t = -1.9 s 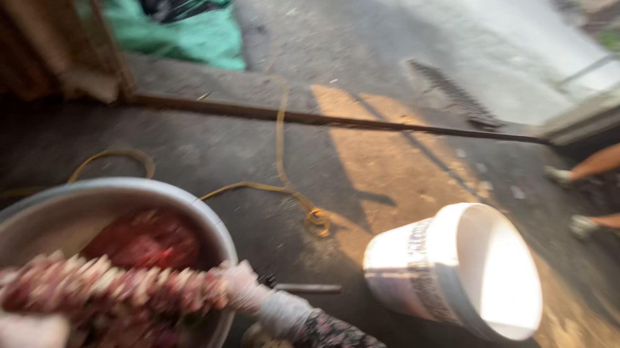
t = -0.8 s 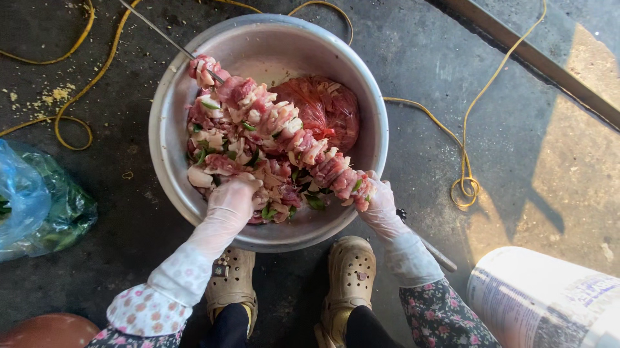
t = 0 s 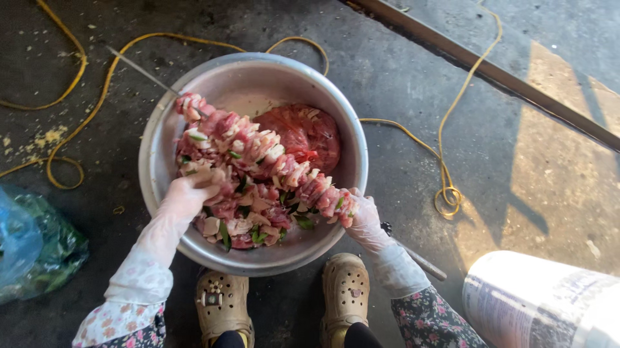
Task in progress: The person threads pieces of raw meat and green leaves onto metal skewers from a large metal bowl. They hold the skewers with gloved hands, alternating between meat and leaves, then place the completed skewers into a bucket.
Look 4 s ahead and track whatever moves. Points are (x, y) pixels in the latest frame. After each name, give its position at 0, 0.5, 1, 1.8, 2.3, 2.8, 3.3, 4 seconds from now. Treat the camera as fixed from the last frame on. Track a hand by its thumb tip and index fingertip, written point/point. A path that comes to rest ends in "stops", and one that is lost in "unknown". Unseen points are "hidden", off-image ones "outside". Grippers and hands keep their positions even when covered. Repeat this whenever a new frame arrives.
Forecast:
piece of raw meat: (211, 177) (200, 174) (189, 142) (181, 121) (186, 104) (190, 108) hidden hidden
left hand: (218, 184)/(221, 178) (202, 181)/(206, 173) (187, 149)/(184, 140) (173, 120)/(182, 113) (191, 108)/(187, 90) (205, 136)/(206, 117) (202, 111)/(216, 113) (205, 156)/(204, 152)
right hand: (335, 211)/(332, 207) (338, 213)/(335, 204) (336, 212)/(333, 204) (334, 210)/(336, 200) (336, 208)/(334, 200) (333, 206)/(334, 195) (330, 209)/(330, 198) (335, 213)/(333, 204)

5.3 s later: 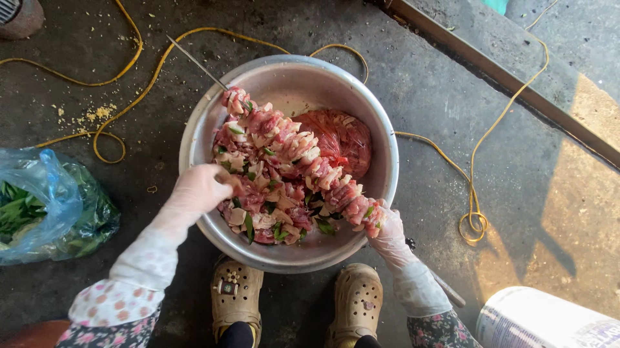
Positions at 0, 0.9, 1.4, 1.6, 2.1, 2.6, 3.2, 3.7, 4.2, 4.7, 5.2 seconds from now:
three-pronged skewer loaded with meat: (310, 162) (317, 158) (316, 159) (317, 160) (319, 161) (320, 159) (318, 158) (310, 161) (312, 156) (321, 154) (317, 151)
piece of raw meat: (232, 184) (228, 107) (230, 98) (237, 95) (242, 94) (245, 93) hidden hidden hidden hidden hidden
left hand: (231, 192)/(226, 188) (235, 115)/(233, 96) (227, 105)/(234, 97) (237, 100)/(240, 92) (247, 100)/(250, 89) (252, 105)/(256, 87) (260, 90)/(267, 95) (284, 119)/(299, 127) (283, 218)/(283, 211) (285, 223)/(286, 217) (248, 200)/(263, 171)
right hand: (361, 220)/(361, 212) (365, 215)/(365, 208) (366, 213)/(366, 207) (365, 213)/(366, 207) (365, 214)/(366, 207) (365, 213)/(368, 203) (362, 220)/(361, 212) (360, 218)/(361, 212) (368, 206)/(367, 206) (376, 202)/(373, 208) (375, 201)/(369, 205)

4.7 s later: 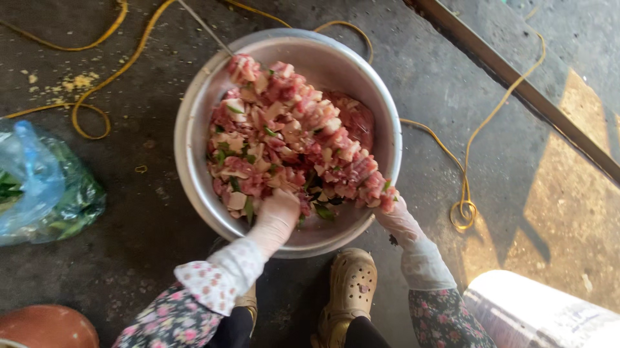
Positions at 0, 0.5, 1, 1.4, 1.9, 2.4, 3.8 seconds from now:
three-pronged skewer loaded with meat: (320, 137) (315, 134) (317, 136) (313, 137) (319, 139) (321, 141) (332, 139)
pale fatty piece of raw meat: hidden hidden hidden hidden (253, 160) (268, 143) (262, 133)
left hand: (279, 206)/(279, 200) (242, 181)/(258, 151) (264, 120)/(244, 99) (224, 191)/(223, 189) (252, 157)/(256, 150) (260, 154)/(263, 150) (261, 130)/(261, 121)

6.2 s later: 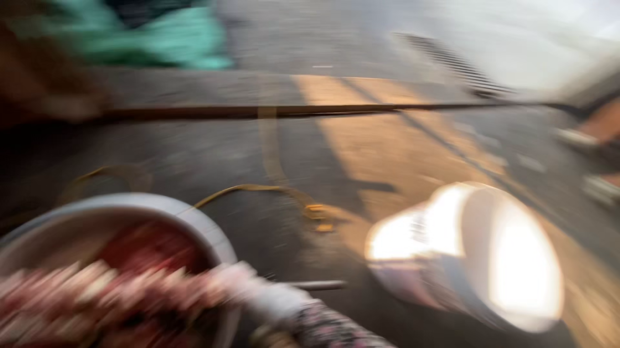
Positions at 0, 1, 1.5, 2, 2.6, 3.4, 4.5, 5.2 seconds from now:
three-pronged skewer loaded with meat: (126, 295) outside outside outside outside outside outside outside
left hand: (5, 311)/outside outside outside outside outside outside outside outside
right hand: (256, 306)/(252, 302) (144, 347)/outside outside/(151, 345) outside outside outside outside (113, 309)/(107, 309)

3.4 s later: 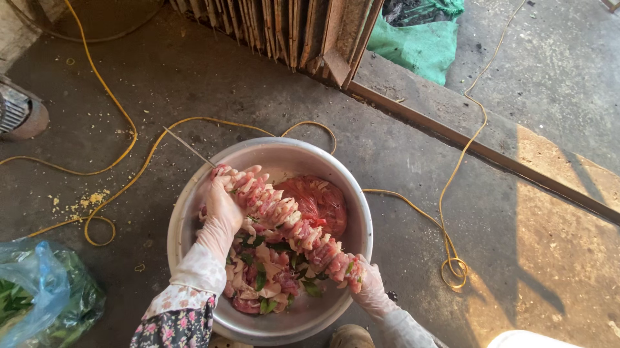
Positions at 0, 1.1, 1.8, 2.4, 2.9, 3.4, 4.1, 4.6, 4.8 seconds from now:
three-pronged skewer loaded with meat: (291, 224) (283, 231) (301, 207) (318, 224) (457, 231) outside outside outside hidden
left hand: (233, 177)/(237, 175) (246, 190)/(264, 198) (279, 246)/(273, 237) (262, 202)/(278, 206) (356, 164)/(362, 172) outside (595, 289)/(548, 270) (511, 263)/(509, 260) (284, 247)/(283, 228)
right hand: (344, 277)/(341, 267) (333, 283)/(331, 275) (374, 230)/(369, 226) (402, 249)/(396, 242) outside/(597, 323) outside outside outside (544, 222)/(528, 216)

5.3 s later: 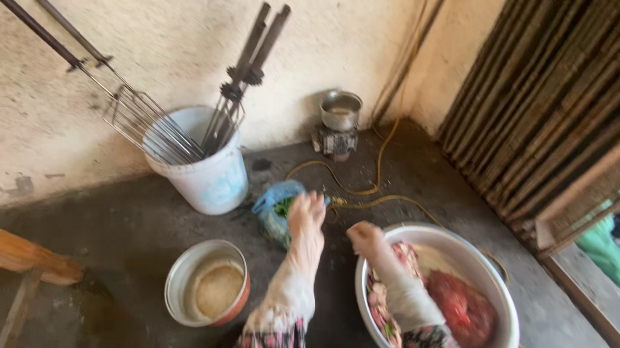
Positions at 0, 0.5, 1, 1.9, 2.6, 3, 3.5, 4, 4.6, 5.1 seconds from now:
empty three-pronged metal skewer: (225, 114) (225, 114) (225, 114) (225, 114) (262, 87) (372, 141) (459, 231) (496, 266) (519, 271) (538, 271)
left hand: (302, 184)/(304, 179) (264, 167)/(265, 163) (226, 175)/(233, 172) (209, 179)/(215, 174) (225, 172)/(229, 168) (304, 176)/(313, 174) (377, 207)/(381, 207) (429, 224)/(446, 230) (492, 221)/(500, 230) (504, 220)/(506, 226)
right hand: (351, 231)/(351, 231) (331, 234)/(334, 235) (274, 217)/(274, 222) (254, 150)/(266, 132) (278, 69)/(267, 93) (413, 128)/(383, 140) (486, 233)/(465, 234) (503, 266)/(479, 273) (535, 285)/(529, 285) (537, 284)/(542, 285)

